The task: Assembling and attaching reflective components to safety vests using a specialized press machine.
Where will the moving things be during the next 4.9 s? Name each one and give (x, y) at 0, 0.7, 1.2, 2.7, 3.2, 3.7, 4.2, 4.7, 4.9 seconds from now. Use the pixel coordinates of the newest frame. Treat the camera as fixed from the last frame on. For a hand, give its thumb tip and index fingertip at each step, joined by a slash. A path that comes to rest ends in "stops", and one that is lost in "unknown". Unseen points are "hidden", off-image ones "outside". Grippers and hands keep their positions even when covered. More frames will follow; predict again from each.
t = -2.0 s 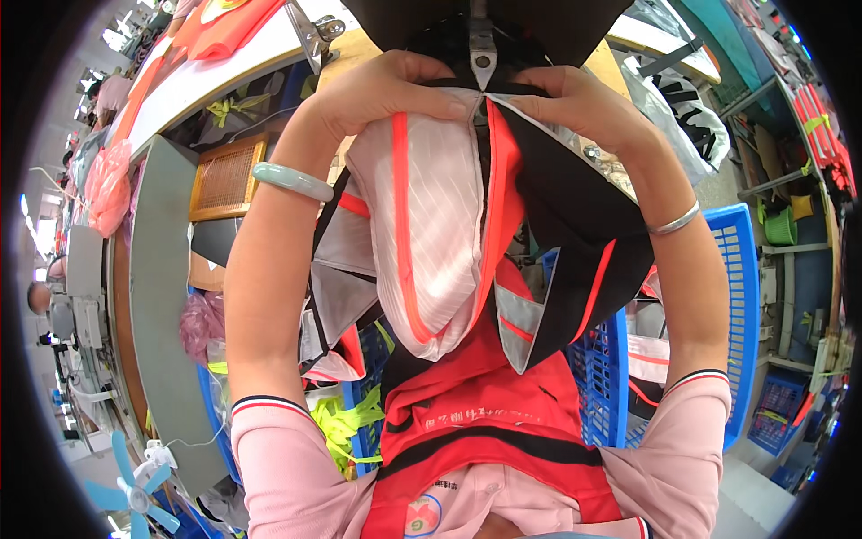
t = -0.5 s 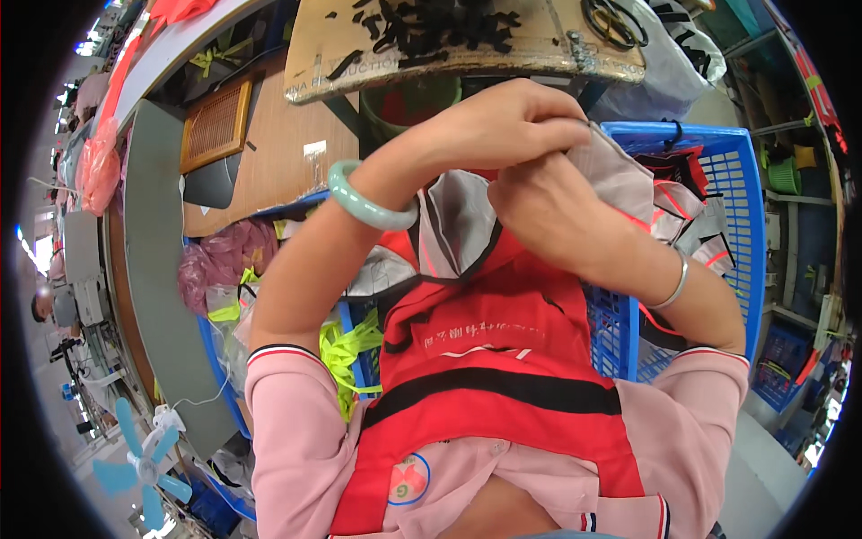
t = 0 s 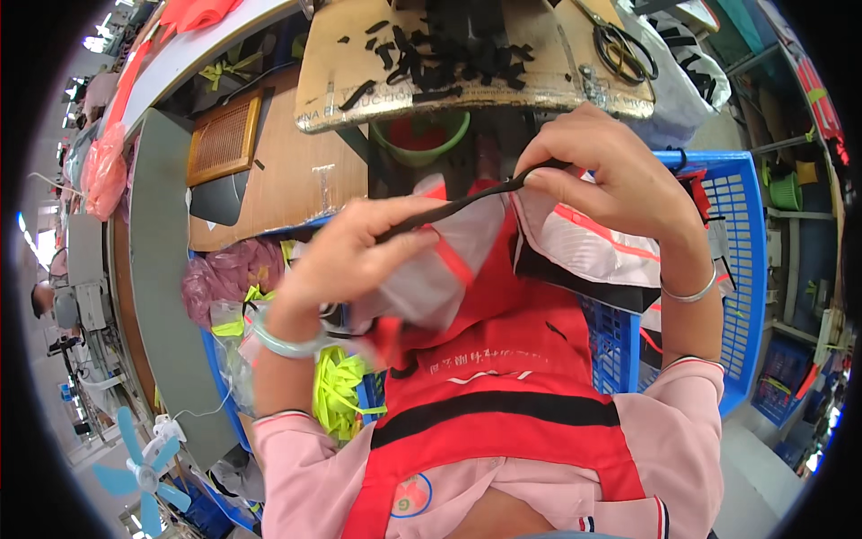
silver and black safety vest with orange stripes: (593, 253) (566, 184) (569, 182) (699, 224) stops
silver and black safety vest with orange stripes: (418, 269) (379, 134) (379, 130) (468, 256) (481, 201) (455, 140) (450, 130) (429, 156) (427, 213)
left hand: (426, 244)/(439, 214) (400, 24)/(388, 64) (394, 7)/(391, 39) (477, 242)/(487, 201) (426, 118)/(443, 89) (447, 32)/(442, 28) (448, 17)/(441, 9) (450, 65)/(445, 53) (509, 154)/(485, 147)
right hand: (540, 183)/(539, 175) (504, 27)/(506, 30) (493, 14)/(498, 17) (530, 210)/(537, 202) (538, 137)/(538, 106) (502, 40)/(498, 34) (497, 26)/(493, 12) (545, 110)/(535, 73) (476, 221)/(458, 188)

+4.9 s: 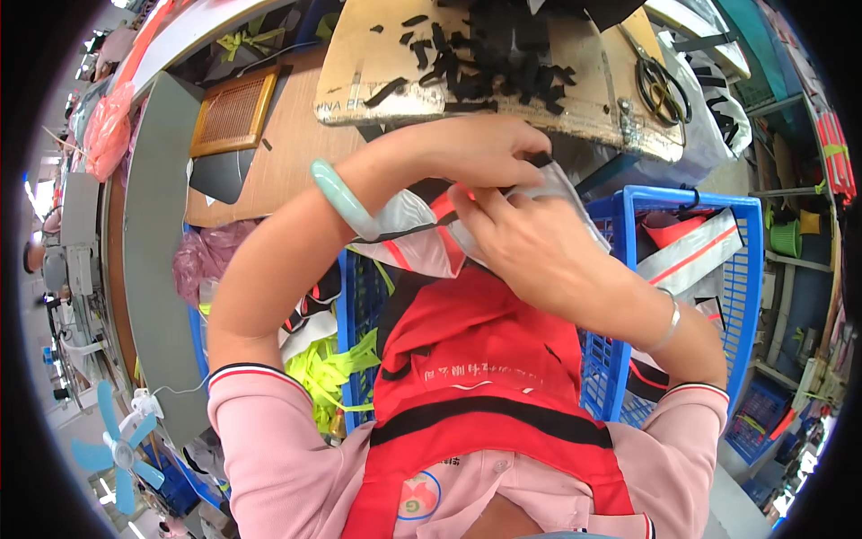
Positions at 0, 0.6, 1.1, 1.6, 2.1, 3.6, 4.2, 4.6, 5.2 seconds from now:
silver and black safety vest with orange stripes: (444, 229) (413, 304) (500, 262) (487, 173) (491, 158) (462, 161) (465, 161) (465, 229) (512, 274)
left hand: (537, 180)/(513, 168) (432, 348)/(414, 339) (493, 179)/(465, 139) (453, 39)/(438, 45) (458, 9)/(445, 21) (469, 19)/(464, 27) (466, 48)/(463, 63) (553, 191)/(520, 196) (470, 219)/(483, 192)
right hand: (493, 244)/(481, 207) (501, 297)/(500, 283) (628, 183)/(633, 172) (567, 55)/(561, 73) (568, 31)/(557, 53) (534, 28)/(529, 33) (593, 52)/(597, 54) (517, 257)/(513, 243) (580, 249)/(594, 198)

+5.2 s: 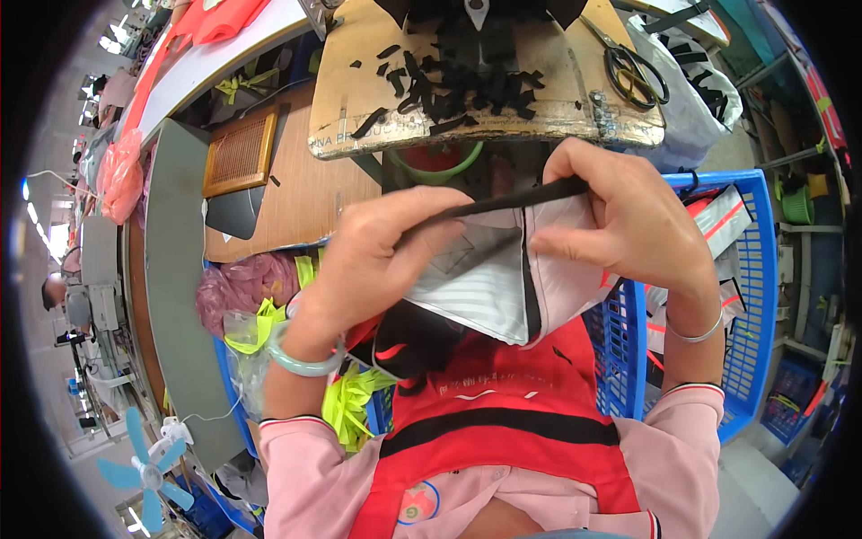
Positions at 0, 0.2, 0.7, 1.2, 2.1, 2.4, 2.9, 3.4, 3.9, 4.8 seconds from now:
silver and black safety vest with orange stripes: (492, 276) (470, 242) (459, 181) (449, 171) (556, 304) (565, 310) (545, 310) (533, 355) (589, 326) (577, 271)
left hand: (448, 229)/(456, 204) (435, 154)/(435, 132) (432, 69)/(424, 61) (427, 48)/(425, 45) (551, 238)/(535, 243) (459, 321)/(457, 316) (402, 334)/(413, 312) (243, 344)/(261, 342) (509, 350)/(535, 254) (455, 110)/(451, 108)
right hand: (553, 244)/(563, 194) (530, 174)/(552, 131) (497, 82)/(506, 69) (493, 58)/(500, 43) (526, 285)/(512, 264) (530, 261)/(533, 251) (480, 268)/(479, 255) (512, 407)/(516, 396) (549, 325)/(556, 315) (542, 108)/(541, 105)

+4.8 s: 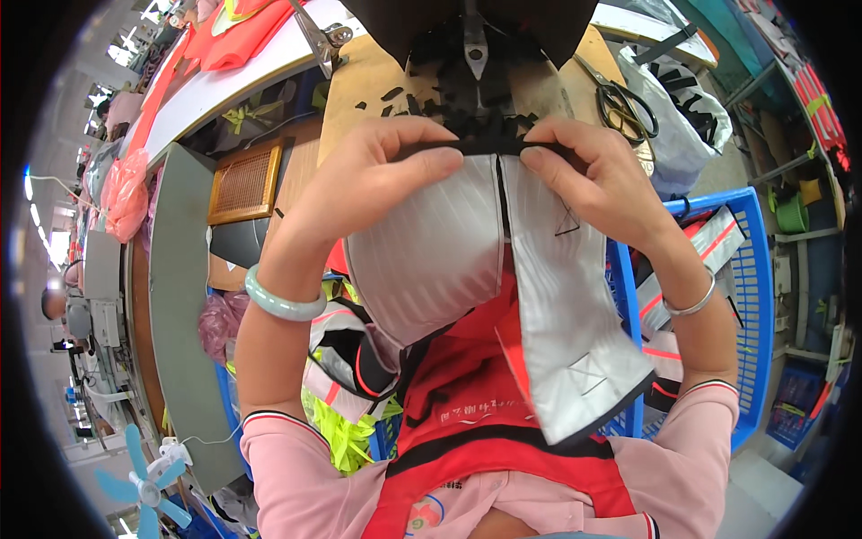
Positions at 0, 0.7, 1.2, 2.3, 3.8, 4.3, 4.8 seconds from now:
silver and black safety vest with orange stripes: (572, 303) (548, 253) (547, 240) (679, 338) stops
silver and black safety vest with orange stripes: (418, 256) (415, 226) (416, 211) (482, 350) (460, 224) (459, 199) (455, 195)
left hand: (457, 162)/(452, 158) (455, 113)/(444, 109) (445, 93)/(443, 93) (563, 310)/(547, 296) (459, 121)/(458, 112) (455, 96)/(449, 89) (454, 82)/(448, 80)
right hand: (536, 158)/(536, 153) (509, 106)/(513, 111) (505, 90)/(508, 95) unknown

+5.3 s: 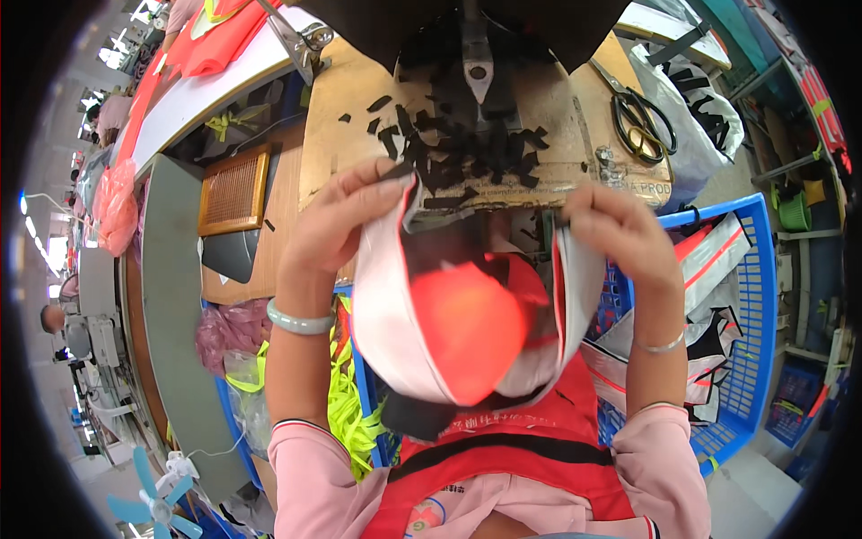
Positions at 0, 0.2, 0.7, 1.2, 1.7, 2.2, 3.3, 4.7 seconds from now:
silver and black safety vest with orange stripes: (465, 323) (491, 358) (502, 384) (474, 359) (437, 272) (436, 239) (464, 345) (441, 279)
left hand: (396, 187)/(410, 179) (470, 279)/(464, 276) (559, 302)/(559, 282) (459, 292)/(474, 259) (452, 163)/(450, 147) (445, 127)/(444, 114) (523, 283)/(504, 275) (442, 121)/(444, 127)
right hand: (578, 221)/(570, 218) (597, 274)/(592, 244) (552, 331)/(550, 314) (549, 297)/(564, 260) (514, 167)/(522, 158) (506, 125)/(513, 121) (519, 366)/(517, 330) (514, 128)/(522, 131)

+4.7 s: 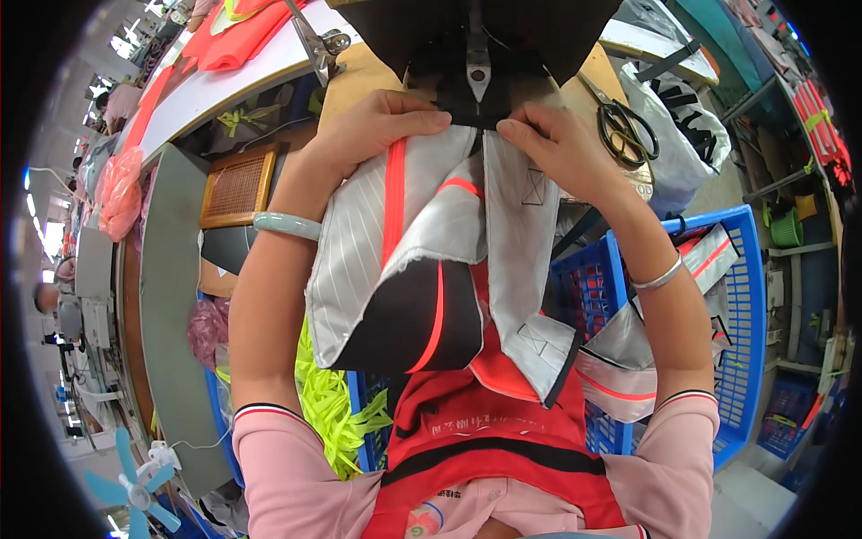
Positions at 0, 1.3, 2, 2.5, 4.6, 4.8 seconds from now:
silver and black safety vest with orange stripes: (438, 263) (466, 326) (528, 330) (543, 334) hidden (662, 364)
silver and black safety vest with orange stripes: hidden hidden hidden (372, 349) (413, 353) (431, 356)
left hand: (446, 120)/(447, 127) (543, 314)/(530, 304) (483, 344)/(492, 321) (413, 295)/(402, 280) (440, 290)/(399, 283) (456, 310)/(414, 301)
right hand: (508, 129)/(515, 134) (491, 376)/(474, 354) (526, 315)/(534, 308) (526, 298)/(532, 274) unknown

